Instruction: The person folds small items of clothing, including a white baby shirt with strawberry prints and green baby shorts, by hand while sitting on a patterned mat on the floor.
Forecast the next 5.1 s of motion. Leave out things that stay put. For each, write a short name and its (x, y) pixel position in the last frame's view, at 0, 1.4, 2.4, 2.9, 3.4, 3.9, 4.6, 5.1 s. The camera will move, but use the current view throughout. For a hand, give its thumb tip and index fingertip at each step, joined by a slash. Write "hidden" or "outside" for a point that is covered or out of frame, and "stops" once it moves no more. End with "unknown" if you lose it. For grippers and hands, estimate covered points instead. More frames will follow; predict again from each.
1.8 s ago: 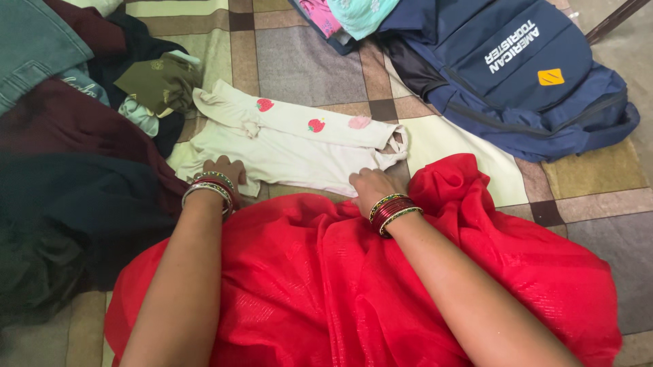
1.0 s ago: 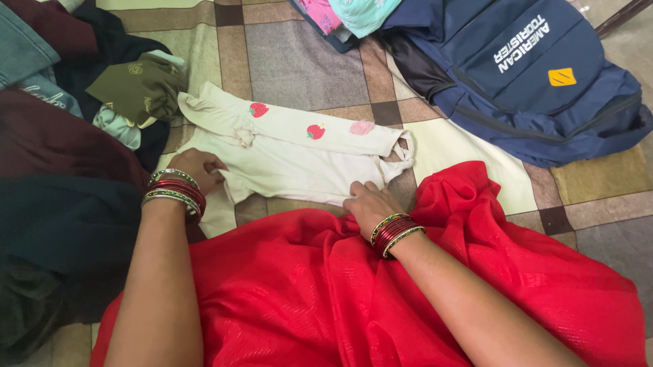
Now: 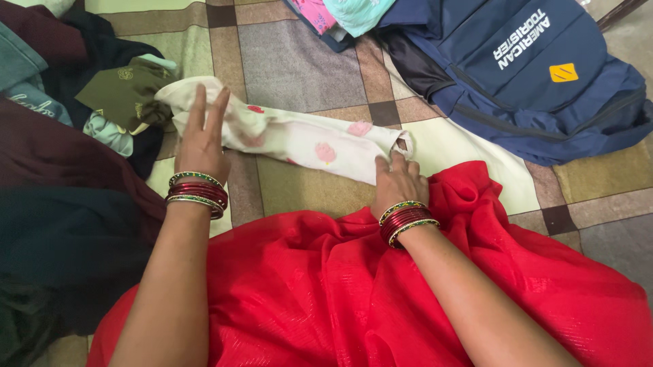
white baby shirt with strawberry prints: (291, 137) (293, 150) (285, 145) (277, 142) (236, 129) (214, 130) (218, 132) (209, 126)
left hand: (210, 146)/(225, 92) (278, 148)/(257, 109) (322, 182)/(316, 138) (333, 169)/(318, 115) (202, 123)/(190, 110) (277, 137)/(278, 117) (201, 131)/(182, 106) (263, 144)/(238, 117)
right hand: (382, 194)/(380, 163) (379, 211)/(374, 194) (375, 160)/(378, 157) (329, 169)/(316, 163) (344, 150)/(338, 146) (347, 153)/(344, 150) (341, 157)/(341, 156) (340, 159)/(341, 157)

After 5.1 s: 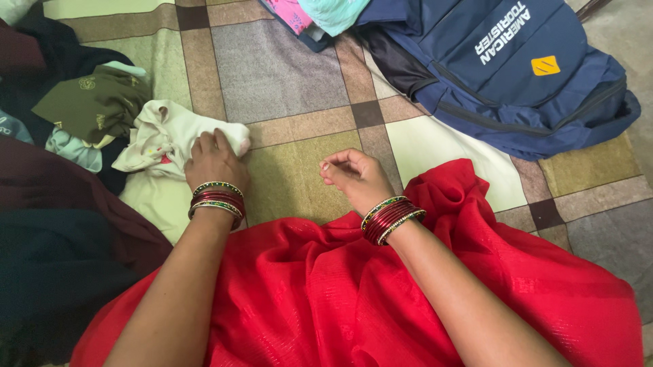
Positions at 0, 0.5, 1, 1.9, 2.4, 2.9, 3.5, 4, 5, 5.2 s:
white baby shirt with strawberry prints: (184, 139) (279, 140) (292, 161) (380, 78) stops
olive green baby shorts with yellow cuffs: (92, 104) (92, 104) (92, 104) (92, 104) (92, 104) (92, 104) (98, 106) (273, 139) (314, 163) (294, 161)
left hand: (244, 154)/(216, 128) (219, 129)/(236, 109) (258, 159)/(260, 134) (345, 51)/(302, 14) (98, 224)/(76, 199) (138, 272)/(93, 239) (137, 164)/(117, 135) (186, 137)/(198, 118) (261, 129)/(274, 128) (217, 112)/(228, 112)
right hand: (325, 168)/(326, 166) (349, 133)/(348, 139) (332, 167)/(339, 149) (380, 123)/(401, 109) (332, 203)/(332, 174) (331, 210)/(332, 185) (322, 203)/(321, 176) (314, 202)/(341, 126) (334, 141)/(343, 133) (341, 155)/(344, 141)

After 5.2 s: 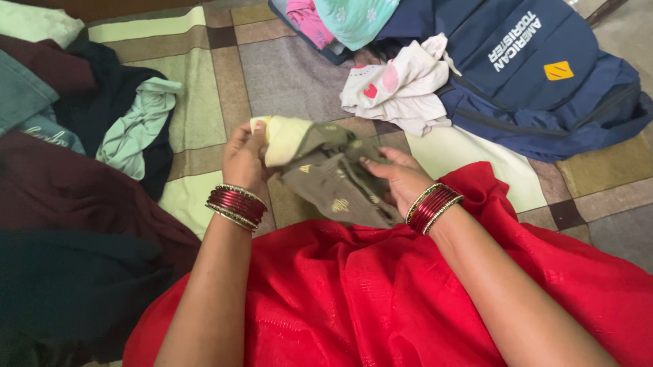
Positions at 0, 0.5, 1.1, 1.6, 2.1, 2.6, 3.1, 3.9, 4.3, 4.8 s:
olive green baby shorts with yellow cuffs: (329, 169) (319, 163) (331, 162) (341, 177) (338, 171) (327, 160) (322, 202) (314, 132) (309, 105) (305, 186)
left hand: (257, 126)/(265, 126) (308, 207)/(309, 163) (313, 142)/(295, 126) (325, 159)/(320, 148) (315, 155)/(311, 145) (268, 150)/(270, 130) (227, 199)/(260, 178) (113, 18)/(147, 2) (220, 185)/(230, 168) (279, 250)/(280, 240)
right hand: (371, 164)/(372, 151) (354, 220)/(348, 195) (344, 173)/(341, 166) (349, 155)/(345, 166) (359, 161)/(358, 160) (391, 139)/(410, 103) (393, 177)/(406, 167) (461, 25)/outside (415, 156)/(414, 152) (349, 251)/(343, 238)

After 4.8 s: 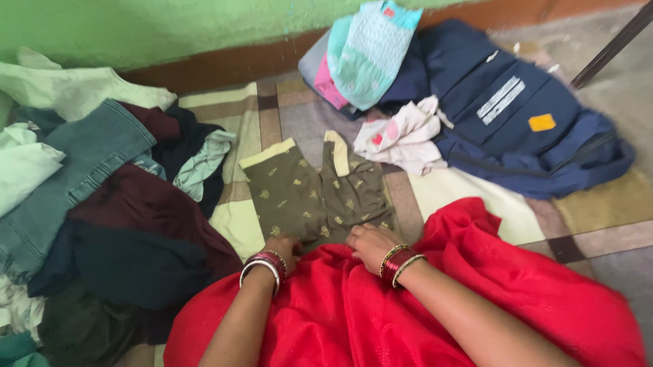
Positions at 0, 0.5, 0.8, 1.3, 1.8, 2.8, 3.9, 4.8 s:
olive green baby shorts with yellow cuffs: (320, 199) (345, 196) (341, 193) (334, 185) (340, 190) (344, 192) (344, 197) (348, 199)
left hand: (298, 257)/(299, 249) (375, 244)/(389, 232) (286, 204)/(281, 197) (352, 213)/(347, 181) (318, 187)/(295, 163) (307, 181)/(270, 165) (308, 182)/(273, 170) (345, 182)/(328, 186)
right hand: (354, 254)/(350, 243) (387, 209)/(387, 199) (370, 243)/(365, 211) (359, 231)/(349, 219) (366, 231)/(360, 223) (374, 222)/(373, 214) (383, 224)/(377, 200) (377, 222)/(380, 216)

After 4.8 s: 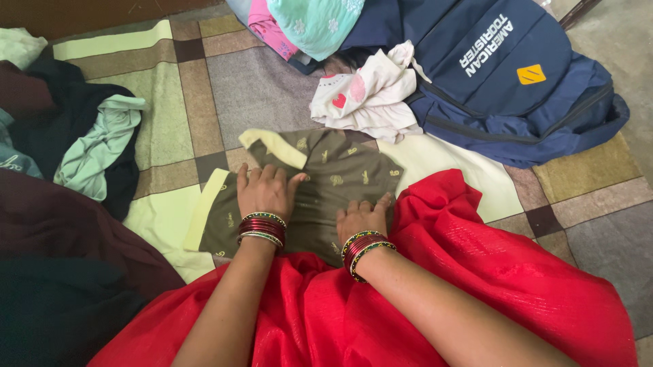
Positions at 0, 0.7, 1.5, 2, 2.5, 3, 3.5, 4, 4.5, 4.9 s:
olive green baby shorts with yellow cuffs: (308, 196) (306, 201) (304, 196) (302, 194) (298, 195) (298, 198) (290, 202) stops
left hand: (303, 176)/(281, 181) (290, 182)/(297, 175) (280, 169)/(264, 130) (249, 135)/(239, 135) (227, 152)/(221, 134) (235, 186)/(238, 178) (332, 190)/(321, 155) (301, 178)/(266, 144) (267, 173)/(225, 145) (291, 179)/(263, 144)
right hand: (346, 222)/(349, 211) (339, 228)/(331, 208) (338, 228)/(332, 214) (339, 229)/(332, 216) (329, 249)/(326, 203) (333, 253)/(331, 208) (340, 229)/(342, 183) (345, 235)/(355, 180) (354, 230)/(363, 172) (340, 239)/(348, 173)

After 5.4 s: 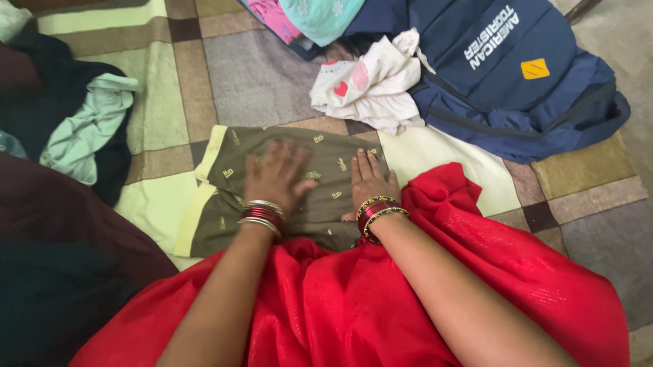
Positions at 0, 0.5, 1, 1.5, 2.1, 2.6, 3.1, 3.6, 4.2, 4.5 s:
olive green baby shorts with yellow cuffs: (288, 190) (285, 187) (288, 177) (287, 159) (281, 163) stops
left hand: (314, 185)/(302, 148) (318, 179)/(302, 141) (278, 200)/(268, 173) (319, 165)/(294, 127) (321, 179)/(295, 138) (326, 183)/(301, 139) (297, 165)/(266, 128) (272, 158)/(244, 129) (323, 181)/(320, 148) (267, 153)/(244, 124)
right hand: (347, 222)/(357, 156) (336, 240)/(334, 166) (319, 248)/(331, 189) (314, 225)/(319, 175) (331, 244)/(320, 175) (336, 248)/(318, 173) (338, 249)/(316, 173) (338, 249)/(313, 175) (328, 212)/(316, 191) (333, 212)/(310, 185)

